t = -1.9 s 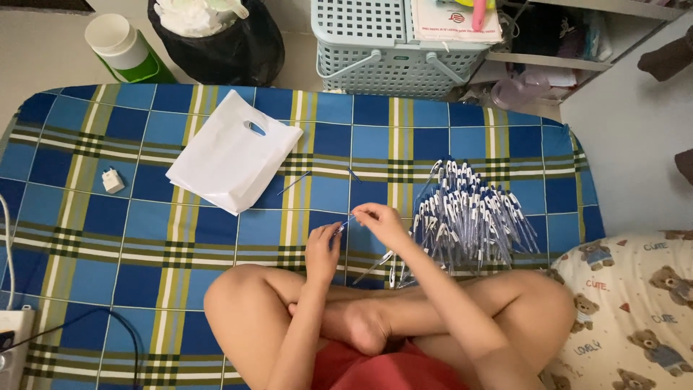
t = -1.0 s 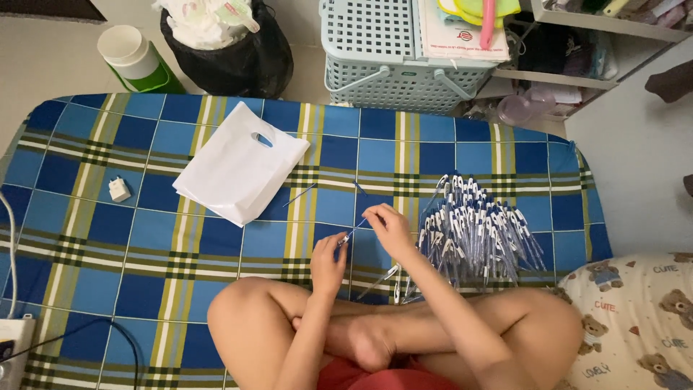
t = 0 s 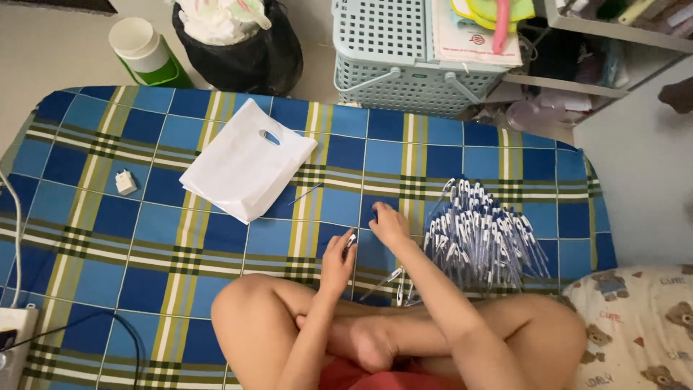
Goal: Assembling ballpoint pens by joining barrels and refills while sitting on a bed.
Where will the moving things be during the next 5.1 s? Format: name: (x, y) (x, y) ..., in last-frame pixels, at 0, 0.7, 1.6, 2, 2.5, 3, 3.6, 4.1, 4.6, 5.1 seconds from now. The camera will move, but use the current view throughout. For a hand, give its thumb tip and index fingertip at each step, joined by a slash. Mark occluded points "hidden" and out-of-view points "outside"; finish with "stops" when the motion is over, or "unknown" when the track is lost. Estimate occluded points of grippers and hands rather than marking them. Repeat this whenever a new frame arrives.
clear pen barrel with white clip: (351, 241) (358, 244) (361, 248) (362, 247) (361, 253) (366, 254) (365, 253) (489, 216) hidden hidden
blue pen top: (376, 214) (368, 236) (369, 242) (370, 240) (371, 245) (373, 250) (375, 249) hidden hidden hidden
clear pen barrel with white clip: (382, 283) (382, 283) (382, 283) (382, 283) (382, 283) (382, 283) (382, 283) (382, 283) (382, 287) (419, 224)
left hand: (354, 244)/(352, 230) (358, 247)/(361, 239) (362, 251)/(362, 243) (363, 248)/(366, 246) (365, 254)/(365, 248) (367, 256)/(367, 250) (373, 256)/(368, 247) (325, 244)/(320, 230) (335, 245)/(337, 237) (340, 241)/(340, 234)
right hand: (372, 221)/(373, 211) (369, 225)/(367, 222) (367, 233)/(367, 238) (371, 236)/(366, 234) (366, 236)/(380, 258) (374, 246)/(375, 253) (364, 255)/(366, 247) (481, 213)/(485, 211) (396, 286)/(386, 276) (417, 230)/(417, 228)

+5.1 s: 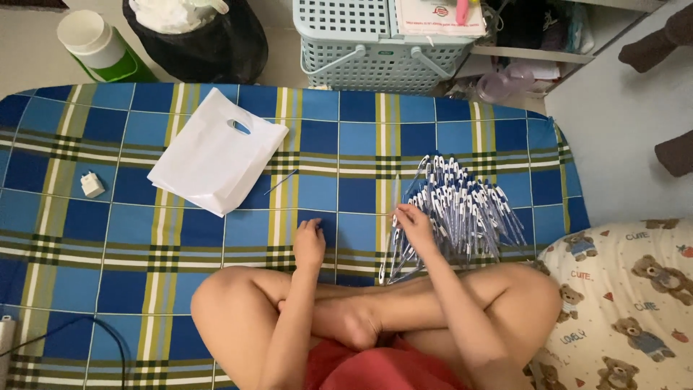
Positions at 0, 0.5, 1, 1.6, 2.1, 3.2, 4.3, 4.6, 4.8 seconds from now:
clear pen barrel with white clip: (396, 203) (372, 218) (373, 222) (364, 218) (316, 222) (311, 229) (344, 233) stops
thin blue pen refill: (280, 182) (280, 182) (276, 190) (275, 188) (275, 188) (332, 197) (375, 235) stops
left hand: (319, 226)/(318, 219) (277, 204)/(276, 195) (296, 211)/(299, 210) (327, 229)/(322, 217) (318, 219)/(319, 214) (306, 221)/(312, 219) (354, 241)/(355, 238) stops
right hand: (394, 209)/(395, 207) (379, 229)/(379, 222) (362, 284)/(355, 275) (370, 225)/(372, 220) (323, 242)/(320, 235) (334, 198)/(331, 190) (378, 225)/(377, 225) (376, 227)/(375, 226) (368, 230)/(369, 232)

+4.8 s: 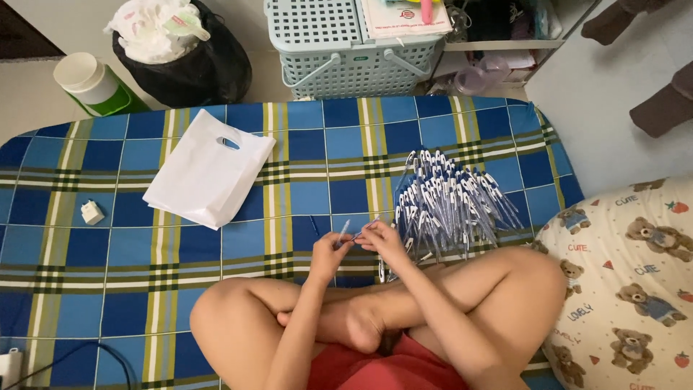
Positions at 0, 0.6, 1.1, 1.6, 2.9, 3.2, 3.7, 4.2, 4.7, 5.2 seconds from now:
clear pen barrel with white clip: (341, 235) (330, 238) (332, 232) (345, 235) (348, 226) (368, 221) (306, 222) (312, 219) (341, 234) (344, 234)
thin blue pen refill: (366, 230) (372, 227) (371, 224) (354, 219) (376, 212) hidden hidden hidden hidden hidden
blue pen top: (314, 225) (314, 225) (314, 225) (314, 225) (314, 225) (314, 225) (325, 216) (325, 221) (365, 219) (365, 226)
left hand: (352, 241)/(353, 238) (327, 222)/(327, 217) (325, 224)/(323, 220) (338, 229)/(332, 223) (338, 229)/(337, 223) (355, 243)/(352, 229) (314, 225)/(313, 218) (316, 223)/(310, 215) (342, 236)/(343, 231) (342, 236)/(343, 232)
right hand: (361, 227)/(363, 229) (370, 226)/(371, 228) (378, 219)/(381, 220) (368, 214)/(370, 214) (374, 212)/(376, 211) (371, 215)/(372, 215) (328, 218)/(326, 215) (319, 231)/(322, 224) (371, 211)/(368, 208) (367, 218)/(367, 219)

